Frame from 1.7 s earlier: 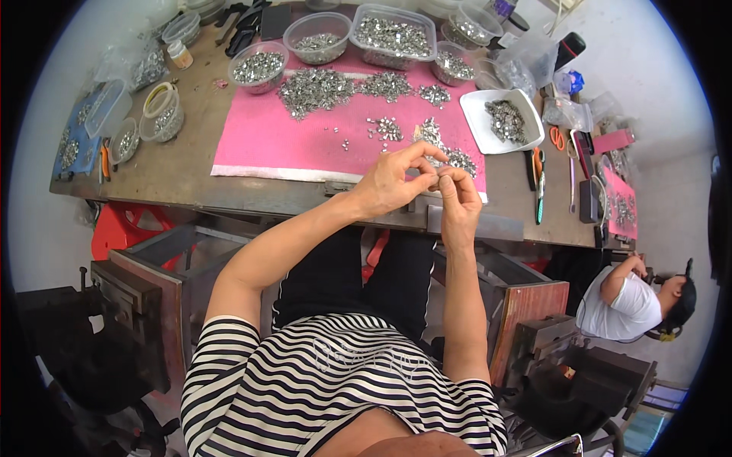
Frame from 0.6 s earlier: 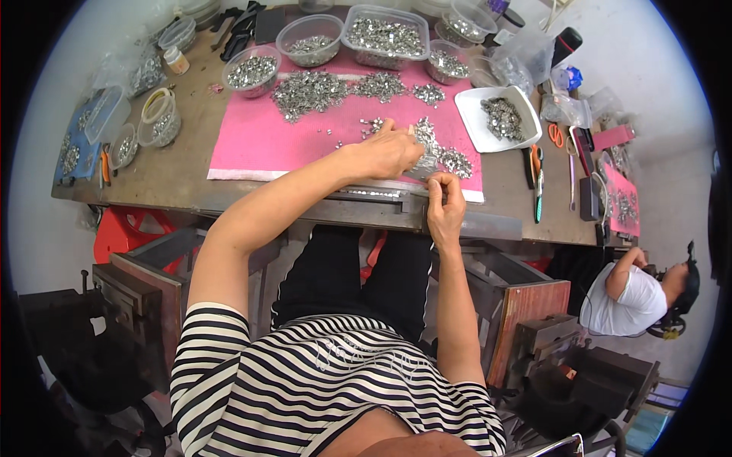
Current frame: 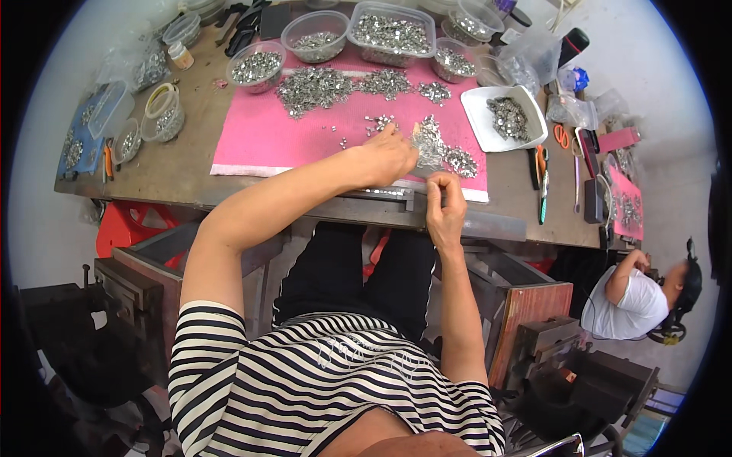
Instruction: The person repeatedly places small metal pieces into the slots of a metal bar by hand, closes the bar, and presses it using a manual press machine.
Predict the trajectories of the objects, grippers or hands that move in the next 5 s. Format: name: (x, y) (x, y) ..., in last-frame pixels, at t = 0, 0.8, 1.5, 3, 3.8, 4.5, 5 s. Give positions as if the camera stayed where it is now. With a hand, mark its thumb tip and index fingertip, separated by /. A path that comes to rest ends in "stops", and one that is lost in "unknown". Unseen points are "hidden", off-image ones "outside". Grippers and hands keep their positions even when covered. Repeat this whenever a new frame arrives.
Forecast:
slotted dark metal bar: (385, 195) (375, 192) (382, 192) (523, 321) (538, 341) (546, 347) (548, 347)
left hand: (402, 167)/(404, 161) (382, 185)/(392, 175) (383, 187)/(399, 172) (522, 293)/(541, 279) (554, 335)/(562, 328) (517, 368)/(553, 343) unknown
right hand: (429, 182)/(430, 184) (396, 190)/(400, 187) (421, 186)/(418, 181) (510, 353)/(530, 350) (530, 435)/(542, 444) outside outside

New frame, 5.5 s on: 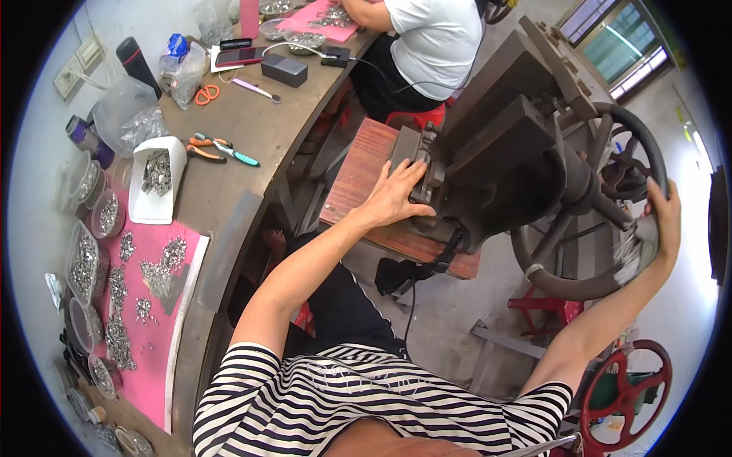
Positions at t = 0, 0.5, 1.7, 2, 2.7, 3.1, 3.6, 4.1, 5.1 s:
slotted dark metal bar: (422, 171) (421, 170) (256, 264) (212, 312) (198, 336) (201, 334) (192, 323) (189, 326) (189, 336)
left hand: (430, 214)/(422, 161) (405, 170)/(406, 139) (257, 275)/(244, 266) (217, 324)/(200, 320) (201, 343)/(186, 342) (200, 345)/(186, 343) (190, 341)/(179, 338) (194, 356)/(177, 355) (191, 341)/(165, 342)
right hand: (649, 180)/(650, 187) (649, 214)/(666, 212) outside outside outside (176, 395)/(157, 401) (204, 302)/(185, 297) (206, 306)/(177, 290) (180, 292)/(171, 294)

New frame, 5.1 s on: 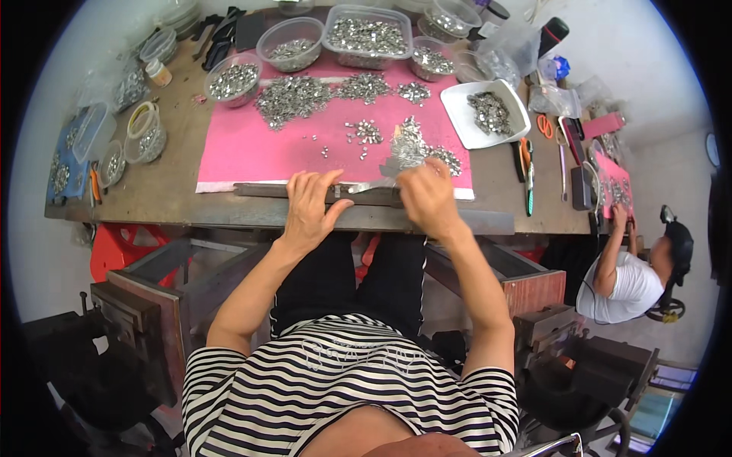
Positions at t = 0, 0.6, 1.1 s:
thin strip of joined silver links: (369, 186) (434, 173) hidden
left hand: (348, 201)/(339, 171) (426, 171)/(426, 166) (399, 169)/(395, 165)
right hand: (408, 180)/(405, 172) (444, 181)/(442, 176) (445, 183)/(443, 179)

